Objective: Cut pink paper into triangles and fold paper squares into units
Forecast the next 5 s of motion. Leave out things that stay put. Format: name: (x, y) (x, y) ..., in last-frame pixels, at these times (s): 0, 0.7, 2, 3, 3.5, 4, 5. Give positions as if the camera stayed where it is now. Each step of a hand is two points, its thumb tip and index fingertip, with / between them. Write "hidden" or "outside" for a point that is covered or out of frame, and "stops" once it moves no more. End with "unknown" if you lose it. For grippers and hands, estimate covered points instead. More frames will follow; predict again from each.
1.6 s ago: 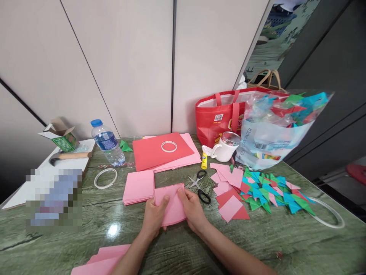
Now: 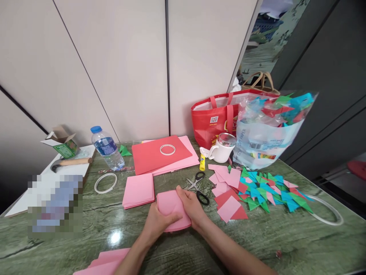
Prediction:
stack of small pink paper squares: (173, 210) (178, 203) (179, 208) (182, 212) (167, 178) (187, 182) (189, 180)
black-handled scissors: (198, 186) (198, 186) (198, 186) (198, 186) (202, 197) (195, 228) (208, 228)
left hand: (180, 213)/(176, 202) (182, 211)/(174, 215) (177, 211)/(172, 220) (180, 212)/(170, 223) (168, 180)/(163, 194) (188, 178)/(183, 191) (188, 170)/(184, 182)
right hand: (178, 187)/(181, 201) (181, 184)/(182, 197) (172, 194)/(169, 204) (183, 189)/(180, 203) (185, 185)/(184, 179) (186, 245)/(182, 241) (194, 204)/(190, 205)

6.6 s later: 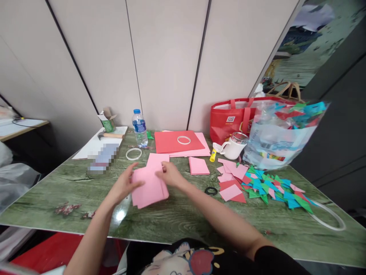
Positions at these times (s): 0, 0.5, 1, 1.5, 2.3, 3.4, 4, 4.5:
stack of large pink paper squares: (158, 160) (156, 166) (156, 163) (159, 164) (158, 157) (162, 162) (164, 164) (163, 167)
loose pile of pink paper squares: (149, 186) (156, 159) hidden hidden hidden hidden hidden hidden
left hand: (144, 182)/(140, 164) (152, 158)/(149, 153) (155, 163)/(149, 154) (155, 170)/(153, 161) (151, 160)/(151, 160) (154, 163)/(156, 168) (155, 164)/(155, 170) (153, 161)/(152, 159)
right hand: (157, 174)/(156, 173) (165, 160)/(166, 160) (159, 163)/(159, 159) (165, 169)/(169, 163) (163, 169)/(169, 159) (173, 163)/(169, 168) (165, 171)/(170, 163) (162, 175)/(170, 167)

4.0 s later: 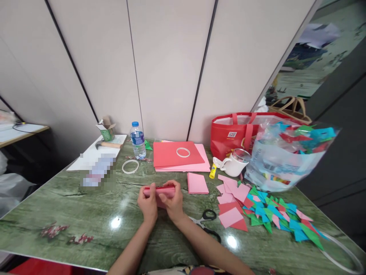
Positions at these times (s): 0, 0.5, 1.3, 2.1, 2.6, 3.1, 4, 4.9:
black-handled scissors: (206, 223) (206, 223) (206, 223) (206, 223) (213, 227) (220, 228) hidden (221, 209)
stack of large pink paper squares: (160, 194) (159, 193) (156, 182) (154, 183) stops
single pink paper square: hidden hidden hidden hidden (160, 181) (155, 180) (176, 174) (186, 185)
left hand: (151, 184)/(152, 191) (150, 181)/(149, 178) (153, 177)/(150, 176) (150, 178)/(141, 179) (160, 198)/(160, 185) (157, 188)/(156, 189) (167, 185)/(174, 183) (180, 190)/(178, 182)
right hand: (161, 195)/(168, 184) (159, 196)/(168, 187) (195, 191)/(185, 185) (204, 191)/(189, 181) (219, 233)/(207, 224) (222, 226)/(217, 226) (197, 201)/(199, 187) (191, 191)/(194, 190)

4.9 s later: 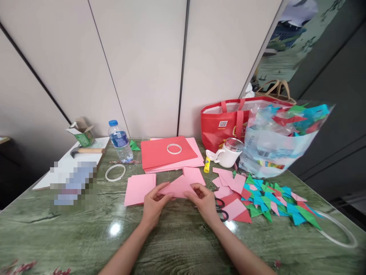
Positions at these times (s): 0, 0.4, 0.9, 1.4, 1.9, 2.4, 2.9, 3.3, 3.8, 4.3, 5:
single pink paper square: (178, 187) (177, 190) (177, 189) (173, 191) (178, 193) (177, 196) stops
left hand: (173, 194)/(170, 184) (171, 190)/(165, 180) (173, 186)/(176, 181) (169, 194)/(171, 183) (177, 204)/(178, 187) (174, 197)/(173, 185) (174, 195)/(172, 190) stops
right hand: (185, 194)/(189, 191) (190, 186)/(186, 190) (180, 196)/(178, 187) (185, 207)/(179, 194) (184, 198)/(186, 195) (184, 198)/(184, 190) (185, 197)/(184, 190) stops

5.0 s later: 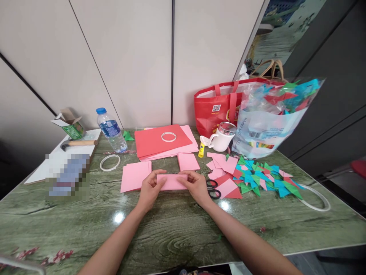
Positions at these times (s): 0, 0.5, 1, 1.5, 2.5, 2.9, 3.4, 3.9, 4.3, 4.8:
single pink paper square: (172, 182) (170, 186) (171, 186) (171, 183) (170, 180) (171, 182) (172, 180) (172, 179) (171, 182) (172, 174)
left hand: (167, 179)/(166, 173) (167, 182)/(170, 176) (169, 184)/(172, 179) (167, 181)/(170, 175) (165, 178)/(166, 172) (166, 179)/(167, 173) (167, 180)/(167, 173) (165, 179)/(166, 173) (167, 179)/(167, 174) (173, 183)/(172, 188)
right hand: (178, 179)/(179, 175) (176, 182)/(177, 177) (176, 182)/(176, 173) (175, 183)/(175, 183) (175, 181)/(174, 181) (172, 184)/(171, 186) (165, 192)/(164, 193) (162, 196)/(164, 203) (169, 189)/(169, 182) (173, 181)/(176, 178)

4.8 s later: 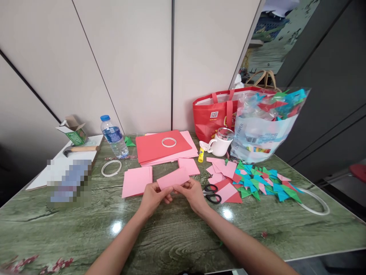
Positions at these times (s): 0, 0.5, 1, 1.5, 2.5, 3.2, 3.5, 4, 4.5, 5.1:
single pink paper square: (173, 179) (170, 179) (182, 175) (169, 185) (171, 189) (170, 188) (171, 190) (174, 182) (175, 185) (177, 187)
left hand: (175, 188)/(173, 192) (170, 187)/(166, 191) (160, 175)/(159, 183) (171, 183)/(165, 172) (173, 187)/(172, 174) (167, 186)/(169, 181) (166, 183)/(172, 181) (170, 185)/(172, 184) (170, 186)/(167, 172) (170, 184)/(170, 178)
right hand: (175, 186)/(177, 183) (199, 164)/(201, 162) (185, 177)/(185, 174) (169, 199)/(167, 183) (172, 199)/(175, 185) (188, 190)/(174, 182) (178, 191)/(177, 189) (179, 183)/(180, 185) (178, 186)/(180, 173) (179, 184)/(180, 180)

